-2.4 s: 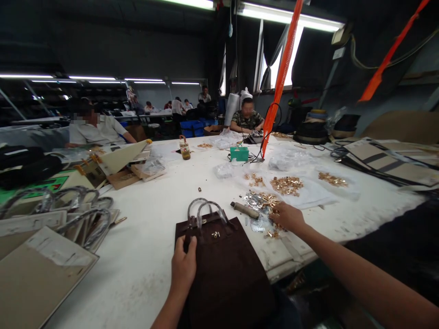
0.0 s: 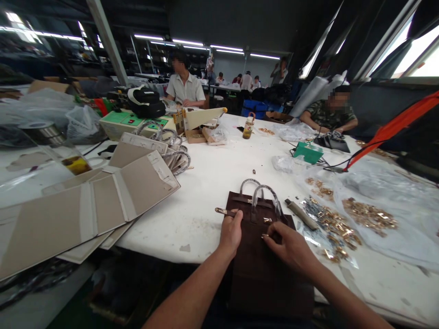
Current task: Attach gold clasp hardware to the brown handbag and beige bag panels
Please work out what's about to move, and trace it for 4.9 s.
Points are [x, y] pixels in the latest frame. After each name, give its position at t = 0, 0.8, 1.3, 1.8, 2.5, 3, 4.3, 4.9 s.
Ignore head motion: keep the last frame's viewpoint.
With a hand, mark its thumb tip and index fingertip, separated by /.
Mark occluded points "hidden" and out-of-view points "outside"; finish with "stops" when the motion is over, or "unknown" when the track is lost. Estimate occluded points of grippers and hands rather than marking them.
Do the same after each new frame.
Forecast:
small gold strap clasp: [263, 237] [251, 218] [246, 215] [248, 213] [250, 217] hidden hidden hidden
small gold strap clasp: hidden hidden hidden hidden [325, 228] [282, 228] [293, 221] [299, 228]
left hand: [240, 211]/[243, 215] [239, 213]/[243, 213] [242, 214]/[245, 213] [242, 208]/[241, 207] [247, 207]/[239, 198] [285, 217]/[288, 215] [281, 218]/[274, 216] [290, 222]/[282, 222]
right hand: [265, 237]/[270, 239] [250, 220]/[253, 228] [247, 217]/[250, 223] [327, 233]/[323, 232] [326, 231]/[325, 230] [285, 232]/[284, 232] [296, 221]/[294, 223] [302, 232]/[304, 238]

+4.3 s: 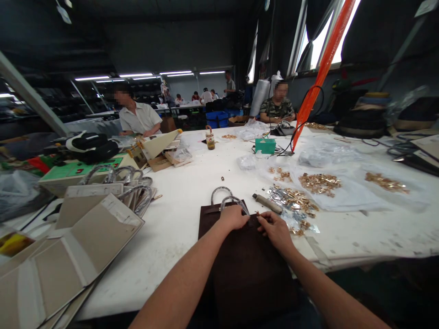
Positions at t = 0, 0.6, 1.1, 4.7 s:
brown handbag panel with beige backing: [250, 263] [249, 265] [250, 267] [74, 226]
small gold strap clasp: [257, 217] [262, 221] [263, 224] hidden
left hand: [249, 217]/[244, 217] [253, 219]/[248, 221] [256, 221]/[251, 225] [139, 272]/[136, 252]
right hand: [258, 216]/[259, 218] [264, 224]/[268, 229] [263, 228]/[267, 234] unknown

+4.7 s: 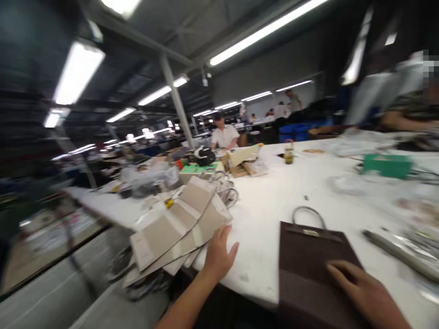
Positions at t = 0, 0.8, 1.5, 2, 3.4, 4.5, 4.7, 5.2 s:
brown handbag panel with beige backing: hidden [328, 275] [336, 291] [332, 277] [331, 258] [330, 257] [328, 256] [327, 254]
gold twist lock: hidden outside outside [320, 228] [328, 224] [327, 224] [326, 226] [328, 217]
left hand: [236, 243]/[234, 228] [302, 267]/[295, 248] [300, 232]/[294, 220] [294, 220]/[292, 221] [307, 212]/[312, 220] [305, 212]/[310, 217] [305, 211]/[310, 218] [301, 210]/[302, 216]

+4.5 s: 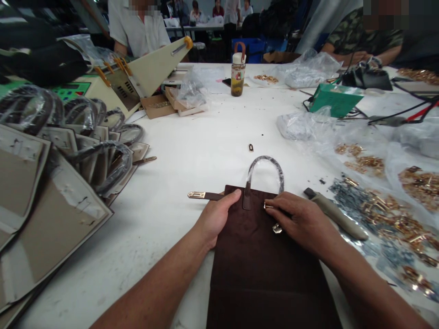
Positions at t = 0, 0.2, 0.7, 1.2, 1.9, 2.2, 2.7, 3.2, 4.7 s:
brown handbag panel with beige backing: [268, 267] [266, 267] [262, 250] [264, 265] [271, 292] [268, 300] [267, 307] [269, 311] [274, 298]
gold twist lock: [268, 205] [266, 207] [274, 199] [270, 202] [268, 215] [264, 219] hidden hidden hidden
small gold strap clasp: hidden hidden hidden outside [330, 239] [270, 227] [243, 214] [242, 213] [241, 208]
left hand: [242, 193]/[248, 197] [242, 193]/[247, 197] [236, 186]/[237, 190] [240, 189]/[241, 189] [227, 194]/[229, 206] [222, 197]/[224, 210] [220, 200]/[224, 214] [222, 204]/[229, 216] [226, 202]/[233, 214]
right hand: [269, 209]/[263, 208] [268, 208]/[263, 204] [270, 203]/[268, 189] outside unknown

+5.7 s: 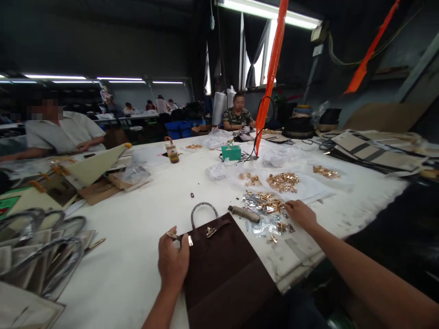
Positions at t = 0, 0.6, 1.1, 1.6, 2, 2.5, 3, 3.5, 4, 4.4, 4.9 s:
brown handbag panel with beige backing: [225, 277] [230, 285] [232, 281] [228, 281] [229, 279] [228, 279] [229, 281] [226, 283] [228, 285] [226, 300] outside
small gold strap clasp: hidden [249, 222] [227, 234] [226, 218] [225, 219] [228, 222] [229, 224] [229, 222] [227, 225] [227, 235] [225, 261]
left hand: [184, 235]/[177, 229] [221, 233]/[219, 228] [227, 222]/[226, 222] [221, 219]/[219, 219] [222, 220]/[215, 224] [220, 220]/[216, 224] [222, 220]/[216, 226] [221, 220]/[219, 226] [222, 220]/[219, 227] [221, 230]/[222, 232] [214, 280]/[206, 263]
right hand: [285, 205]/[285, 208] [250, 225]/[249, 223] [229, 235]/[224, 235] [227, 218]/[225, 220] [228, 218]/[228, 222] [229, 222]/[232, 228] [230, 223]/[234, 229] [231, 225]/[234, 231] [229, 227]/[232, 229] [232, 232]/[230, 225] [229, 262]/[228, 250]

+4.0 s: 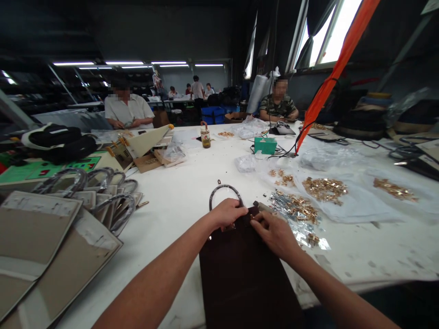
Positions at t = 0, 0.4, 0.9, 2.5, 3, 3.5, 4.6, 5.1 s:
brown handbag panel with beige backing: [246, 272] [244, 286] outside outside hidden hidden outside outside
small gold strap clasp: [252, 218] [254, 229] [251, 254] outside hidden hidden hidden hidden
left hand: [248, 212]/[244, 217] [248, 222]/[248, 223] [241, 270]/[233, 250] outside unknown
right hand: [254, 220]/[257, 222] [260, 228]/[257, 220] [255, 257]/[253, 243] unknown

